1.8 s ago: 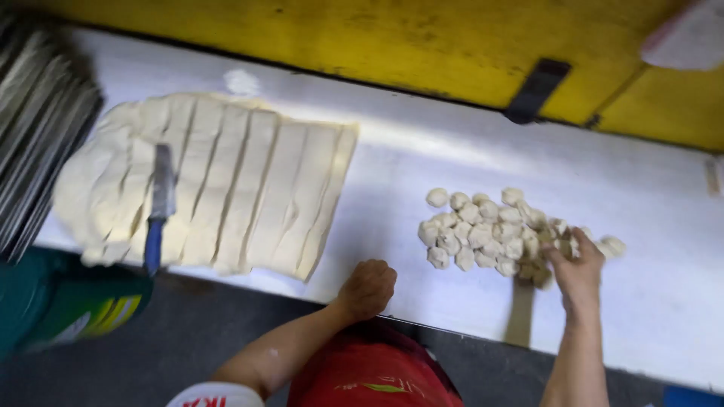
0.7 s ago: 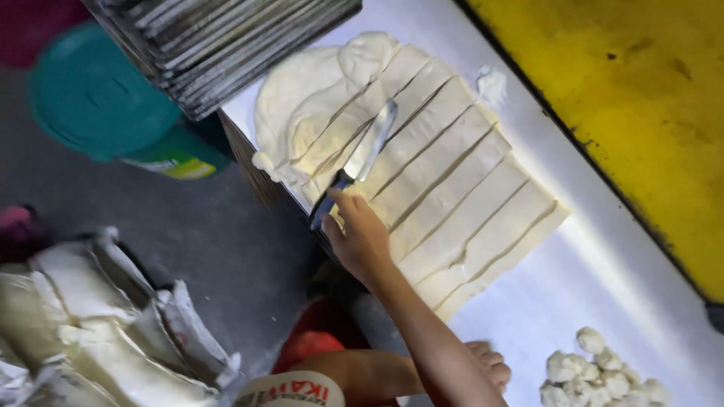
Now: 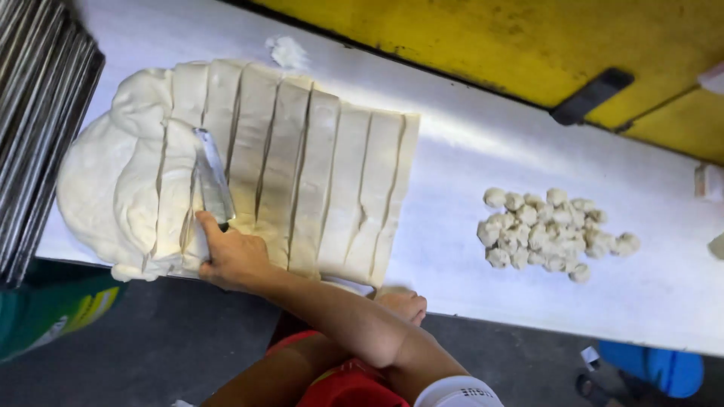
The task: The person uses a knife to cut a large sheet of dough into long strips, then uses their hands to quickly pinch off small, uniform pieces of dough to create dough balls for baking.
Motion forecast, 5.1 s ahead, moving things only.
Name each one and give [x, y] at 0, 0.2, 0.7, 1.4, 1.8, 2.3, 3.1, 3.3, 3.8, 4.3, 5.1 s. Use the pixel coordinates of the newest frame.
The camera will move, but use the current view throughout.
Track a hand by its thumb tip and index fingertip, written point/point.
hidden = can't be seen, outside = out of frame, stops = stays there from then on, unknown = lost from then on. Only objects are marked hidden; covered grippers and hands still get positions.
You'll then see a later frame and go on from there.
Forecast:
knife with blue and black handle: [217, 198] [272, 217] [483, 259] [399, 161] [388, 180] [366, 337] [353, 212] [364, 148] [339, 276] [344, 267] [314, 288]
left hand: [424, 298]/[416, 299] [420, 301]/[414, 301] [426, 308]/[422, 305] [333, 268]/[340, 259] [330, 265]/[334, 260] [343, 286]/[345, 268] [303, 265]/[304, 244] [299, 253]/[296, 235] [306, 261]/[301, 238] [290, 294]/[292, 261] [279, 277]/[280, 262]
right hand: [202, 265]/[196, 211] [289, 264]/[291, 202] [472, 271]/[476, 257] [395, 160]/[405, 130] [381, 188]/[391, 160] [353, 338]/[367, 294] [342, 223]/[356, 187] [349, 151]/[361, 121] [327, 285]/[342, 242] [328, 283]/[347, 241] [295, 283]/[311, 241]

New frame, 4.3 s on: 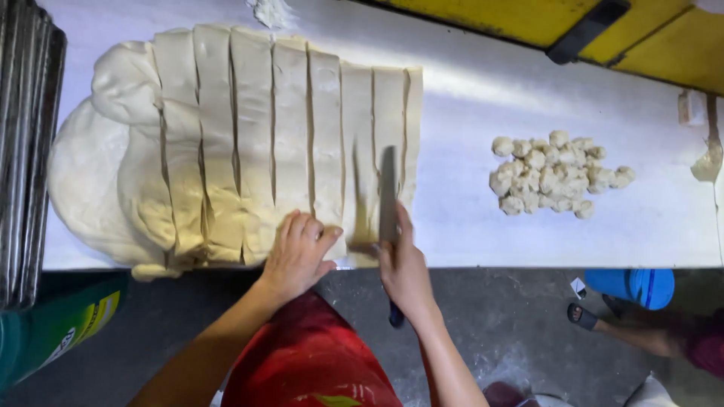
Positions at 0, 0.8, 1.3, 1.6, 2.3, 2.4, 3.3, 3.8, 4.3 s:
knife with blue and black handle: [389, 232] [354, 259] [499, 296] [351, 178] [278, 141] stops
long dough strip: [399, 153] [399, 153] [399, 153] [399, 153] [396, 161] [394, 166] [484, 226] [463, 195] [465, 220]
left hand: [335, 267]/[337, 233] [325, 252]/[324, 236] [363, 291]/[360, 273] [398, 305]/[402, 302] [443, 71]/[417, 73] [447, 94]/[422, 92] [460, 213]/[447, 188] [478, 174]/[467, 151] [470, 222]/[471, 199]
right hand: [385, 249]/[396, 205] [342, 255]/[349, 211] [506, 308]/[499, 311] [401, 210]/[406, 187] [408, 244]/[411, 220] [404, 243]/[409, 219] [558, 260]/[549, 240] [473, 191]/[470, 181] [497, 226]/[509, 213]

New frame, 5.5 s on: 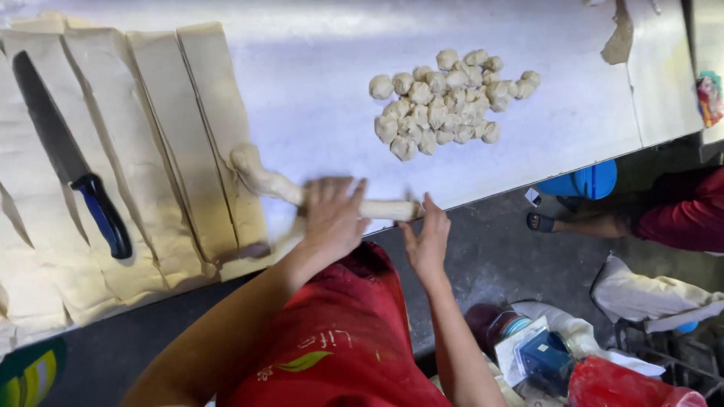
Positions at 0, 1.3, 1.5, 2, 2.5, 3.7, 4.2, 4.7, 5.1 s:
long dough strip: [322, 200] [313, 202] [305, 197] [299, 203] [299, 197] [282, 190] [293, 184] [333, 193] [333, 199]
small dough ball: hidden [474, 191] [419, 169] stops
small dough ball: hidden hidden hidden [379, 287] [424, 171] stops
small dough ball: hidden hidden hidden hidden hidden [339, 285] [366, 126] stops
left hand: [368, 224]/[365, 187] [386, 205]/[388, 182] [370, 204]/[372, 189] [377, 194]/[377, 198] [357, 222]/[357, 194] [353, 178]/[345, 184] [306, 185]/[292, 170] [332, 203]/[328, 176] [328, 205]/[321, 174]
right hand: [392, 227]/[414, 199] [448, 195]/[466, 185] [400, 182]/[394, 183] [374, 257]/[367, 258] [367, 185]/[361, 194] [324, 262]/[328, 270] [308, 200]/[319, 182] [335, 208]/[330, 177] [335, 219]/[331, 188]

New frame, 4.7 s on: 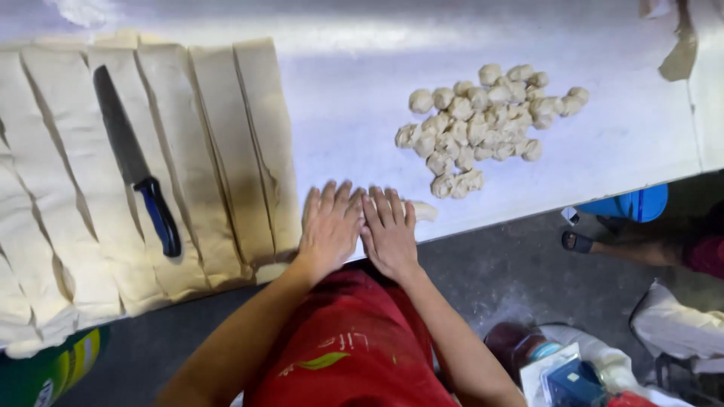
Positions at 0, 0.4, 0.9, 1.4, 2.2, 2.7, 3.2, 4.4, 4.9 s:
long dough strip: [368, 211] [366, 217] [369, 229] [356, 231] [343, 225] [340, 225] [332, 221] [351, 218] [341, 202]
left hand: [365, 220]/[364, 194] [361, 223]/[358, 191] [401, 236]/[399, 218] [403, 244]/[404, 230] [375, 227]/[377, 208] [387, 214]/[383, 215] [355, 229]/[352, 208] [370, 218]/[361, 212] [347, 221]/[350, 184]
right hand: [367, 225]/[365, 195] [366, 236]/[365, 205] [420, 232]/[427, 215] [415, 212]/[411, 222] [393, 207]/[390, 201] [389, 258]/[379, 255] [371, 202]/[367, 203] [368, 189]/[366, 197] [362, 217]/[377, 182]

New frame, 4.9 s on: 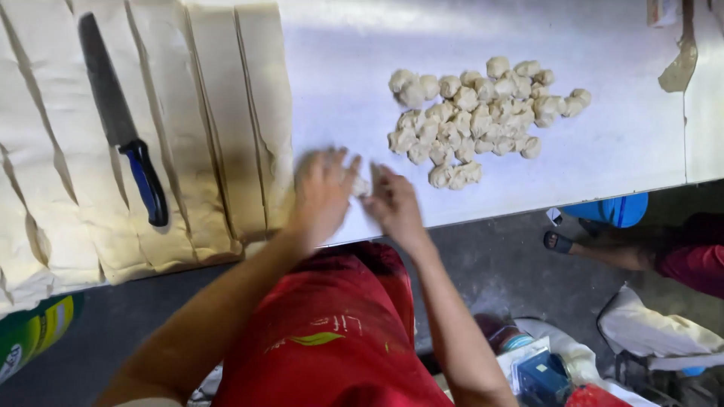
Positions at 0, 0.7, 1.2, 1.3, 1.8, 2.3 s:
long dough strip: [345, 183] [374, 203] [392, 191] hidden hidden hidden
small dough ball: hidden hidden hidden [383, 192] [378, 116] [378, 116]
left hand: [349, 203]/[355, 166] [380, 207]/[383, 189] [378, 208]/[399, 159] [378, 205]/[384, 172] [375, 219]/[374, 173] [398, 193]/[397, 190]
right hand: [365, 200]/[383, 166] [390, 177]/[387, 187] [400, 180]/[400, 164] [401, 181]/[393, 173] [407, 186]/[401, 183] [408, 173]/[408, 189]

